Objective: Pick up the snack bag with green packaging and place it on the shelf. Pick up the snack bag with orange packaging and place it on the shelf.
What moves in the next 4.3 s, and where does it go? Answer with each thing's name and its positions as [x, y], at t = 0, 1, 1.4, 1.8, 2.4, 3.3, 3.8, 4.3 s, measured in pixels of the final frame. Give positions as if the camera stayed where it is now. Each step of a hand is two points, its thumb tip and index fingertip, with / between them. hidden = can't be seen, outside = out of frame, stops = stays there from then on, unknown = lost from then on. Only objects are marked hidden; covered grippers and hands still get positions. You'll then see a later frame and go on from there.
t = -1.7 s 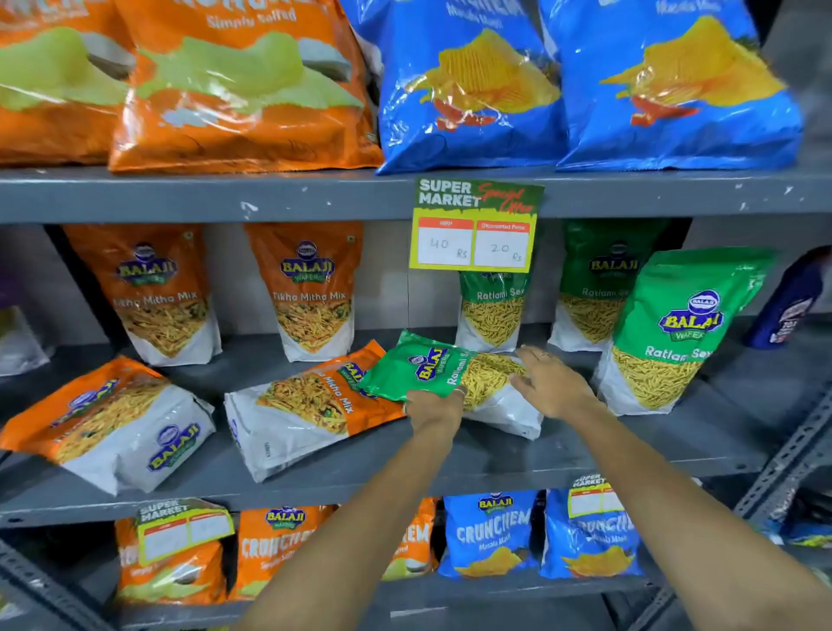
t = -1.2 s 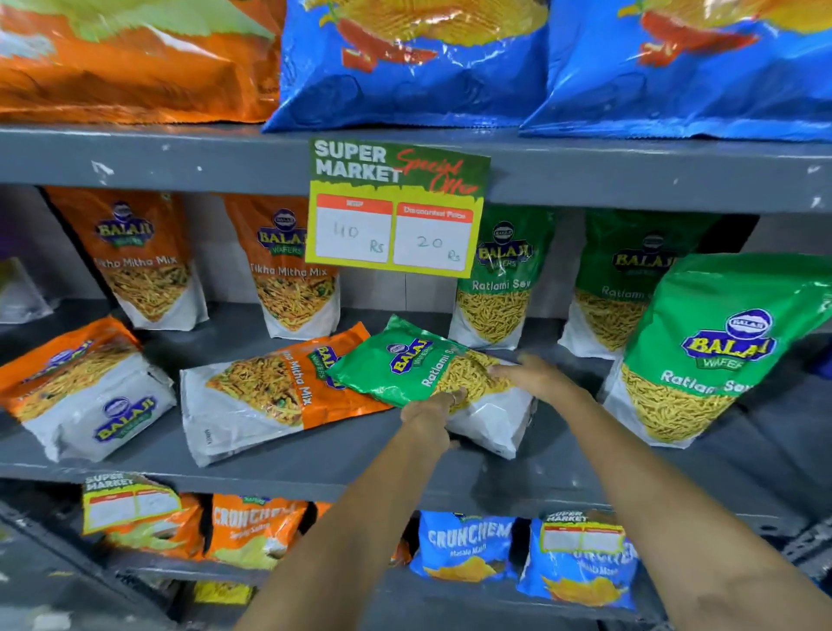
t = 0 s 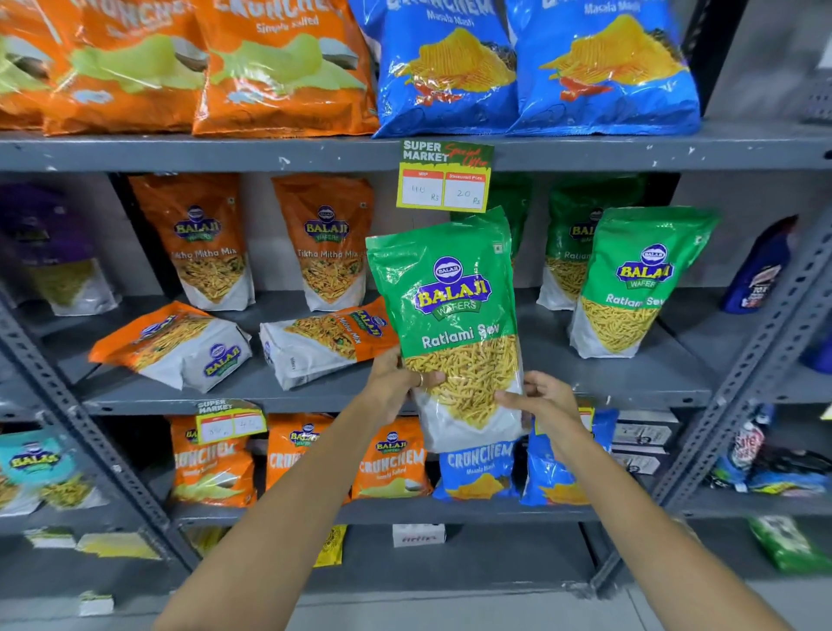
green Ratlami Sev snack bag: [454, 333] [503, 281] stops
orange Tikha Mitha Mix bag: [329, 341] [329, 341] [329, 341] [342, 344] [337, 347] [342, 304] [344, 291] [332, 282]
left hand: [443, 381]/[437, 352] [476, 313]/[474, 292] [393, 300]/[400, 293] [309, 320]/[298, 315] [313, 350]/[291, 344] [319, 353]/[320, 341] [324, 330]/[314, 317] [290, 317]/[277, 314]
right hand: [493, 397]/[505, 390] [515, 335]/[525, 323] [475, 329]/[479, 322] [385, 344]/[393, 353] [352, 350]/[361, 361] [365, 325]/[371, 314] [362, 312]/[371, 299] [360, 307]/[371, 287]

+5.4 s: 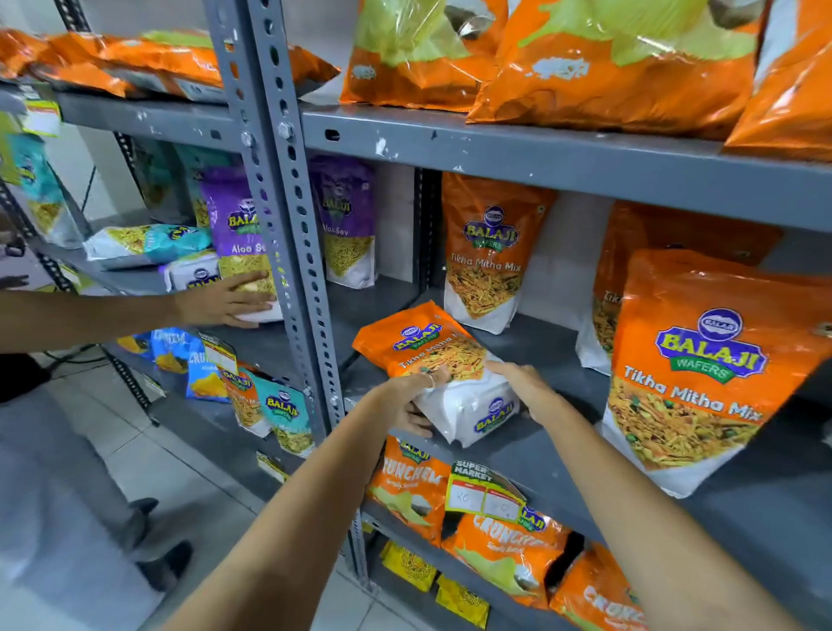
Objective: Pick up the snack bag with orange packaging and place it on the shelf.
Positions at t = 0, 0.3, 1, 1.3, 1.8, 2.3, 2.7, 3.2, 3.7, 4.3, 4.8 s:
orange Tikha Mitha Mix bag: [699, 375] [699, 375] [699, 375] [699, 375] [699, 375] [699, 375] [699, 375] [699, 375] [688, 374] [648, 366] [645, 362]
orange Tikha Mitha Mix bag: [439, 367] [437, 368] [484, 323] [483, 330] [477, 321] [473, 321] [447, 309] [445, 301] [432, 300] stops
left hand: [450, 380]/[427, 397] [451, 399]/[435, 395] [463, 421]/[448, 361] [457, 420]/[438, 365] [441, 380]/[437, 338] [439, 389]/[438, 362] [418, 373]/[417, 346] [467, 387]/[451, 385] [626, 447]/[607, 417] [592, 425]/[576, 408] [638, 454]/[628, 439]
right hand: [481, 361]/[497, 376] [482, 380]/[495, 394] [515, 436]/[536, 407] [507, 437]/[524, 406] [484, 397]/[508, 371] [479, 413]/[496, 378] [456, 394]/[478, 367] [560, 414]/[565, 406] [675, 485]/[711, 461] [648, 478]/[665, 452] [829, 528]/[829, 512]

